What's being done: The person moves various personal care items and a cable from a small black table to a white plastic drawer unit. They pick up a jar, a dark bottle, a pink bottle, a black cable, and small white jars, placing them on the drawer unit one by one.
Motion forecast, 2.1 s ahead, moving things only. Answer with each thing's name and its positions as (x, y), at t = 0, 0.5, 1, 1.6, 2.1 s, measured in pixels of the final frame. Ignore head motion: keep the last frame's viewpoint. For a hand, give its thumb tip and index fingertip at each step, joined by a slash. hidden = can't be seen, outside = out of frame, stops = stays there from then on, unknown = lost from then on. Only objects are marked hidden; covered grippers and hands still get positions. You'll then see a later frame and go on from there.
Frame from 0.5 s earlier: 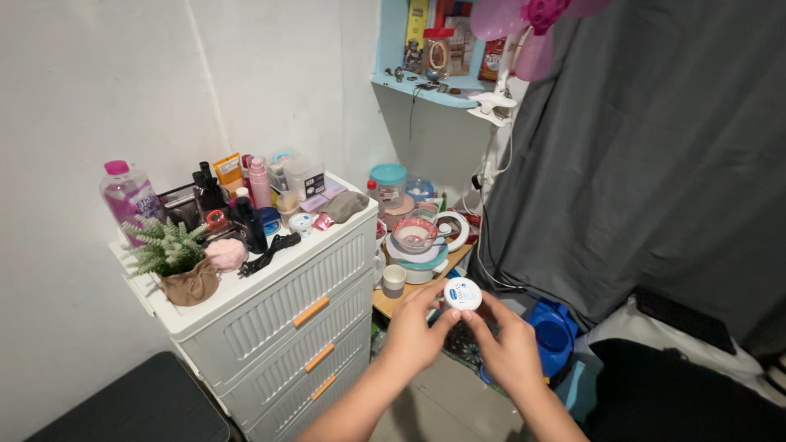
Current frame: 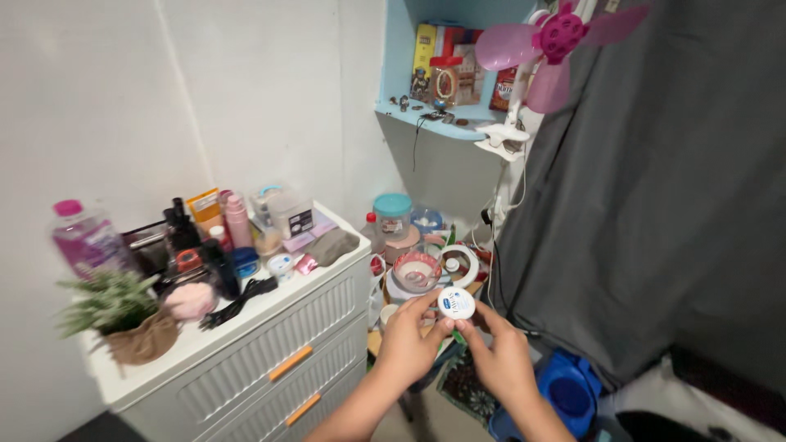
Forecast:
small white jar with blue logo: (456, 304) (470, 250) (463, 241) (304, 257) (276, 250)
left hand: (451, 324)/(440, 291) (470, 266)/(455, 240) (463, 253)/(452, 230) (306, 271)/(286, 252) (277, 261)/(258, 247)
right hand: (460, 323)/(472, 301) (477, 265)/(482, 249) (468, 254)/(473, 238) (317, 271)/(314, 253) (288, 261)/(288, 247)

